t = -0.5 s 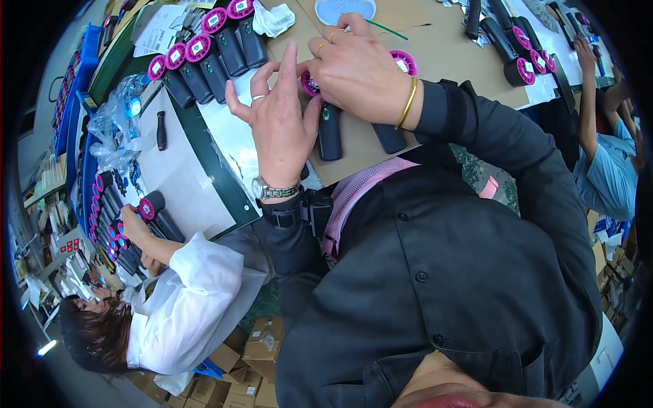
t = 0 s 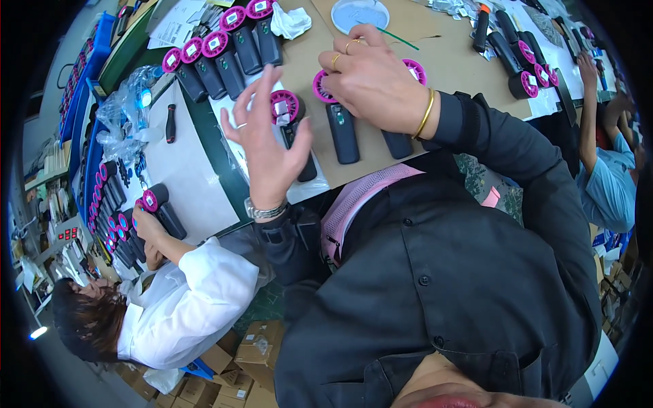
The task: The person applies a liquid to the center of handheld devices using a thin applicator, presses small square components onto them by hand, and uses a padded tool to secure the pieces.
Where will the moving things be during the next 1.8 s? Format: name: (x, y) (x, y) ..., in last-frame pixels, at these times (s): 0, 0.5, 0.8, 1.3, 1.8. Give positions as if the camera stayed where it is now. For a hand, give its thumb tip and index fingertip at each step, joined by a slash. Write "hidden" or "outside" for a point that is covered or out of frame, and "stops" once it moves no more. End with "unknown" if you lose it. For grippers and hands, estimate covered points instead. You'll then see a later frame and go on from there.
left hand: (308, 121)/(273, 66) (289, 131)/(253, 87) (291, 125)/(251, 85) (293, 121)/(253, 83) (296, 133)/(236, 103)
right hand: (338, 94)/(337, 85) (284, 112)/(280, 104) (290, 106)/(289, 99) (292, 108)/(290, 103) (289, 121)/(276, 50)

